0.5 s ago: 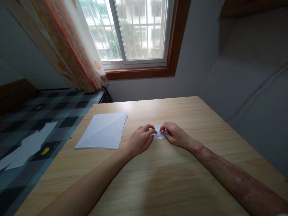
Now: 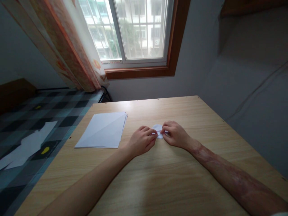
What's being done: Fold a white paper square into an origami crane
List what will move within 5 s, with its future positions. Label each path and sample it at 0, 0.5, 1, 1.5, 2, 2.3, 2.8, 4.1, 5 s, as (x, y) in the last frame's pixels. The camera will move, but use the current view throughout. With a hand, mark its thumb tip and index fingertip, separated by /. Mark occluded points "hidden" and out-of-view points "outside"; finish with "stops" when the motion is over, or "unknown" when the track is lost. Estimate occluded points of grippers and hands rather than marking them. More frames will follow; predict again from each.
folded white origami paper: (158, 131) (159, 130) (157, 136) (155, 137) (154, 136) (155, 136) (155, 136) (157, 136) (155, 136)
left hand: (155, 139)/(159, 138) (157, 141)/(160, 138) (156, 138)/(156, 135) (153, 136)/(158, 134) (152, 142)/(154, 138) (153, 143)/(154, 140) (151, 137)/(151, 138) (150, 141)/(153, 142) (151, 139)/(150, 134)
right hand: (164, 134)/(162, 135) (165, 136)/(162, 135) (165, 136)/(159, 139) (166, 140)/(156, 135) (160, 140)/(155, 137) (160, 139)/(156, 138) (157, 137)/(158, 138) (165, 137)/(157, 129) (160, 137)/(159, 138)

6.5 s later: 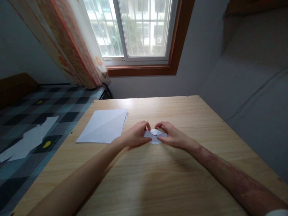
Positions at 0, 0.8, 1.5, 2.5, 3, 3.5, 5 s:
left hand: (150, 139)/(149, 132) (151, 133)/(151, 132) (152, 132)/(151, 133) (151, 137)/(152, 139) (150, 138)/(151, 142) (150, 140)/(150, 141) (144, 137)/(151, 139)
right hand: (161, 137)/(156, 129) (159, 133)/(156, 132) (157, 133)/(155, 133) (159, 138)/(153, 137) (159, 138)/(154, 138) (158, 141)/(157, 141) (161, 138)/(157, 140)

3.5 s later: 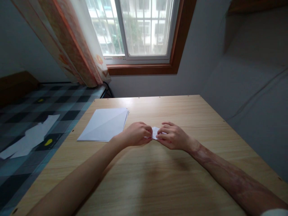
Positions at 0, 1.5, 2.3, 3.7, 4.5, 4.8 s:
left hand: (151, 138)/(151, 140) (145, 136)/(152, 138) (150, 135)/(149, 135) (151, 139)/(152, 136) (152, 132)/(152, 134) (155, 132)/(151, 133)
right hand: (158, 140)/(158, 140) (161, 137)/(158, 139) (163, 138)/(157, 136) (158, 139)/(156, 135) (158, 132)/(158, 132) (158, 131)/(158, 132)

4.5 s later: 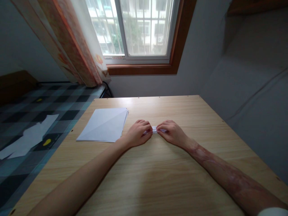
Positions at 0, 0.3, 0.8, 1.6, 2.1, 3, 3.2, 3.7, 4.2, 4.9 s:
right hand: (158, 132)/(157, 132) (158, 131)/(157, 132) (158, 131)/(157, 132) (158, 132)/(157, 133) (158, 132)/(156, 133) (165, 135)/(159, 136) (166, 135)/(163, 138) (164, 134)/(158, 133) (162, 141)/(155, 137) (161, 133)/(155, 134)

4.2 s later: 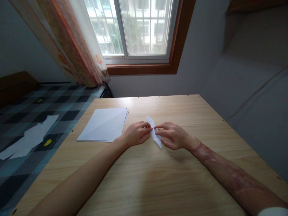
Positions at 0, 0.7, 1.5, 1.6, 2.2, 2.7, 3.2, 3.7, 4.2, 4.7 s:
right hand: (162, 141)/(155, 136) (161, 133)/(155, 134) (160, 131)/(156, 131) (160, 132)/(156, 131) (160, 133)/(158, 132) (161, 134)/(160, 134) (159, 135)/(157, 133) (159, 134)/(155, 134) (159, 137)/(159, 138) (160, 138)/(160, 139)

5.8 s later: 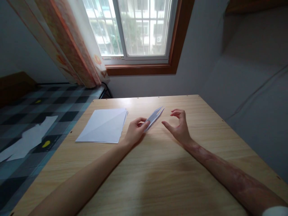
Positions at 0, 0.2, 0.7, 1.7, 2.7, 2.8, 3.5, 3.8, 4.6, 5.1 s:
folded white origami paper: (152, 120) (153, 120) (155, 125) (156, 129) (155, 137) (154, 138) (154, 142) (154, 142) (157, 139) (156, 134)
left hand: (151, 122)/(150, 124) (153, 123)/(150, 124) (159, 129)/(160, 127) (157, 128)/(158, 129) (156, 126)/(155, 130) (156, 126)/(155, 130) (157, 127)/(156, 128) (157, 128)/(156, 129) (159, 129)/(158, 130) (156, 126)/(153, 129)
right hand: (163, 122)/(170, 116) (156, 126)/(159, 126) (157, 129)/(157, 127) (158, 129)/(160, 123) (156, 131)/(156, 125) (156, 131)/(156, 126) (155, 131)/(156, 127) (155, 132)/(156, 125) (157, 128)/(160, 121) (158, 130)/(158, 127)

